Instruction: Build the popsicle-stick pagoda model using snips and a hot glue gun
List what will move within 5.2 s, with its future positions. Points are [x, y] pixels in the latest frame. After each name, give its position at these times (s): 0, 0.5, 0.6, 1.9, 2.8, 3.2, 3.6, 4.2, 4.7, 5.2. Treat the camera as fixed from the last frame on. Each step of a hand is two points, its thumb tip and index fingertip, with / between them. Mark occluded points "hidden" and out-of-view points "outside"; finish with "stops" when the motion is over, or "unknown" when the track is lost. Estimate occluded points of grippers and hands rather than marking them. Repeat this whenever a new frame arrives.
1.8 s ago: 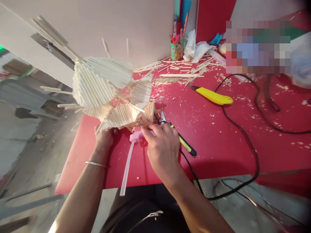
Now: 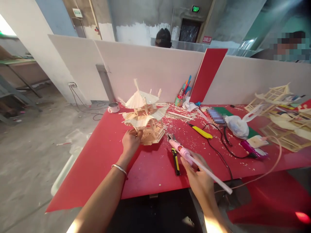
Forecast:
popsicle-stick pagoda model: [145, 118] [136, 117] [133, 116] [119, 103] [99, 87] [85, 88] [99, 91] [118, 103] [111, 107] [113, 110]
pink hot glue gun: [184, 153] [221, 156] [212, 154] [215, 147] stops
left hand: [140, 130]/[138, 140] [139, 131]/[137, 138] [138, 132]/[137, 137] [120, 121]/[119, 131] [101, 111]/[98, 123] [93, 115]/[91, 129] [101, 114]/[100, 127] [118, 121]/[113, 133] [114, 126]/[112, 137] [114, 126]/[113, 136]
right hand: [185, 158]/[184, 152] [225, 159]/[216, 158] [217, 153]/[210, 156] [143, 190]/[138, 171] [87, 203]/[85, 183] [129, 130]/[132, 123] [164, 121]/[165, 118] [155, 142]/[153, 132] [168, 113]/[171, 111] [161, 123]/[161, 122]

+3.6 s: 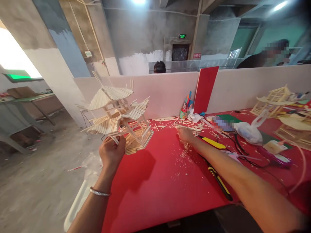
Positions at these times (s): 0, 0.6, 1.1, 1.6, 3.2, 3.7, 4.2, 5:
popsicle-stick pagoda model: [119, 118] [133, 125] [127, 130] [129, 132] [118, 130] [106, 126] [109, 134] [142, 140]
left hand: [122, 138]/[121, 150] [134, 142]/[131, 154] [130, 146]/[129, 157] [131, 147]/[131, 156] [116, 146]/[115, 158] [110, 144]/[110, 153] [114, 149]/[114, 161] [137, 150]/[137, 160]
right hand: [174, 135]/[174, 132] [169, 158]/[165, 148] [177, 127]/[179, 124] [172, 137]/[171, 136] [137, 189]/[137, 167] [114, 220]/[106, 202] [134, 145]/[136, 137] [186, 121]/[187, 127]

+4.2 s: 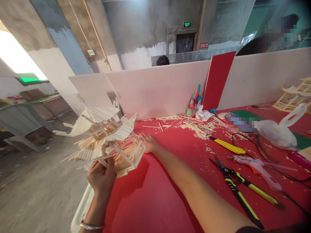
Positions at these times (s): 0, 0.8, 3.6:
popsicle-stick pagoda model: [104, 139] [143, 144] [153, 149]
left hand: [111, 156]/[111, 171] [138, 156]/[139, 168] [140, 164]/[138, 158]
right hand: [137, 147]/[138, 138] [194, 120]/[195, 126] [167, 146]/[163, 143]

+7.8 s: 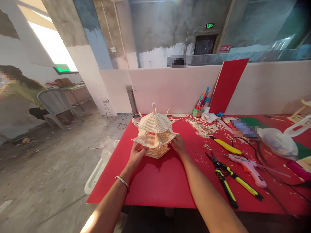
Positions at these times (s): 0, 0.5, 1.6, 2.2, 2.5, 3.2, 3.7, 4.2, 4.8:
popsicle-stick pagoda model: [155, 135] [155, 134] [156, 133] [155, 134] [154, 132] [159, 114] [163, 117] [163, 116] [161, 111]
left hand: [147, 147]/[147, 141] [144, 146]/[145, 142] [155, 155]/[156, 152] [147, 145]/[146, 146] [147, 140]/[146, 143] [149, 116]/[150, 117] [151, 116]/[155, 119] [152, 116]/[156, 118] [149, 113]/[153, 115]
right hand: [171, 137]/[169, 141] [171, 138]/[167, 139] [168, 141]/[164, 142] [166, 140]/[163, 135] [166, 136]/[163, 133] [172, 118]/[169, 120] [171, 122]/[167, 121] [172, 123]/[168, 121] [174, 117]/[169, 118]

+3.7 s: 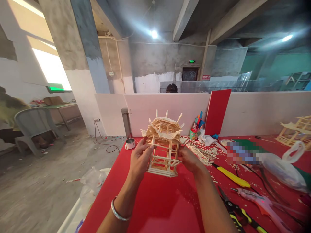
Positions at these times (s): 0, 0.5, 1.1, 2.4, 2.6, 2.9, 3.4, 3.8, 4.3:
popsicle-stick pagoda model: [164, 146] [164, 145] [162, 140] [160, 141] [159, 140] [158, 139] [159, 138] [159, 138] [158, 141]
left hand: [151, 146]/[156, 149] [153, 147]/[158, 149] [150, 143]/[153, 144] [151, 151]/[150, 148] [150, 151]/[149, 148] [147, 146]/[147, 146] [143, 146]/[148, 141] [148, 141]/[147, 143] [145, 148]/[146, 151]
right hand: [173, 151]/[168, 150] [174, 152]/[169, 150] [177, 146]/[171, 147] [172, 146]/[169, 142] [175, 144]/[168, 140] [173, 144]/[168, 140] [171, 144]/[165, 141] [169, 144]/[166, 143] [168, 147]/[164, 149]

